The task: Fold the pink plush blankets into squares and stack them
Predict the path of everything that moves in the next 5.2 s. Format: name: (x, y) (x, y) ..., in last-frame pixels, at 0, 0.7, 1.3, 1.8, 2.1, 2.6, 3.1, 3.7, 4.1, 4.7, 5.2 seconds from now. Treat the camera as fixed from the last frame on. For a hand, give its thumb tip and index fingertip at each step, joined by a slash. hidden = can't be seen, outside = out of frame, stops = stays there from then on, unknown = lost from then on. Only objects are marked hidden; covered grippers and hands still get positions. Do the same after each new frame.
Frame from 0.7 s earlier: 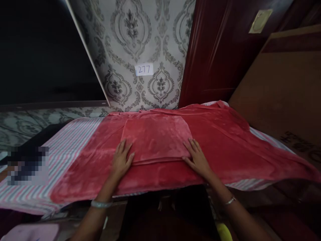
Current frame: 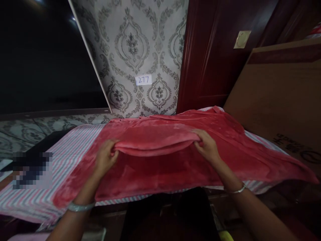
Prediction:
folded pink plush blanket: (156, 139) (160, 154) (160, 156) stops
left hand: (117, 150)/(120, 142) (129, 124)/(124, 125) (149, 136)/(147, 131) (149, 141)/(147, 135) unknown
right hand: (196, 141)/(189, 133) (189, 119)/(189, 118) (166, 133)/(167, 127) (168, 138)/(169, 132) (168, 138)/(169, 133) (169, 138)/(169, 132) (154, 145)/(151, 137) (155, 146)/(152, 138) (165, 172)/(159, 158) (167, 177)/(160, 165) (177, 157)/(174, 147)

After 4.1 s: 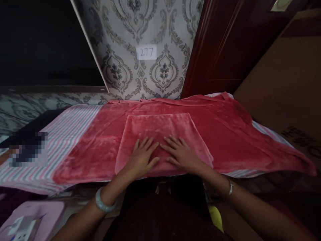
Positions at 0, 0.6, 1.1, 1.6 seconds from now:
left hand: (158, 157)/(158, 142) (159, 165)/(160, 150) (142, 145)/(142, 134) (143, 147)/(141, 136)
right hand: (165, 157)/(159, 144) (166, 162)/(160, 150) (178, 144)/(176, 133) (183, 143)/(183, 133)

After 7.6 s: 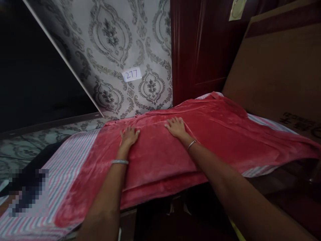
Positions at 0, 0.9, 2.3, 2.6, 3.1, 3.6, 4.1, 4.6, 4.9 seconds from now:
left hand: (140, 130)/(136, 126) (138, 133)/(133, 128) (140, 142)/(137, 135) (136, 145)/(131, 137) (138, 153)/(132, 146) (140, 153)/(135, 143) (147, 159)/(144, 148) (151, 159)/(147, 147) (166, 168)/(165, 151)
right hand: (165, 124)/(167, 120) (170, 125)/(171, 121) (169, 127)/(171, 122) (145, 136)/(140, 130) (157, 128)/(158, 124) (146, 160)/(143, 148) (184, 142)/(183, 133) (180, 144)/(179, 135) (161, 169)/(156, 159)

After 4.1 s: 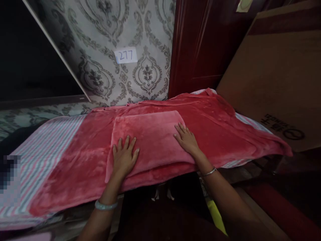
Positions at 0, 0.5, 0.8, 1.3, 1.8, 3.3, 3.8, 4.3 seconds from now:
folded pink plush blanket: (149, 142) (149, 142) (149, 142) (149, 142) (149, 142) (148, 142) (149, 149) (147, 160)
left hand: (137, 149)/(135, 139) (141, 150)/(138, 138) (156, 160)/(156, 143) (138, 128)/(136, 120) (137, 128)/(135, 120) unknown
right hand: (175, 135)/(175, 127) (172, 137)/(171, 128) (151, 160)/(147, 150) (152, 162)/(146, 151) (141, 137)/(138, 127) (193, 147)/(195, 138) (198, 166)/(198, 162) (174, 160)/(170, 155)

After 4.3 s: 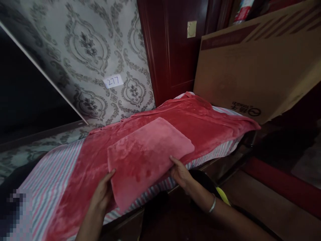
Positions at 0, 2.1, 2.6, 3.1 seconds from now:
folded pink plush blanket: (146, 155) (236, 123) outside outside
right hand: (170, 155)/(167, 153) outside unknown

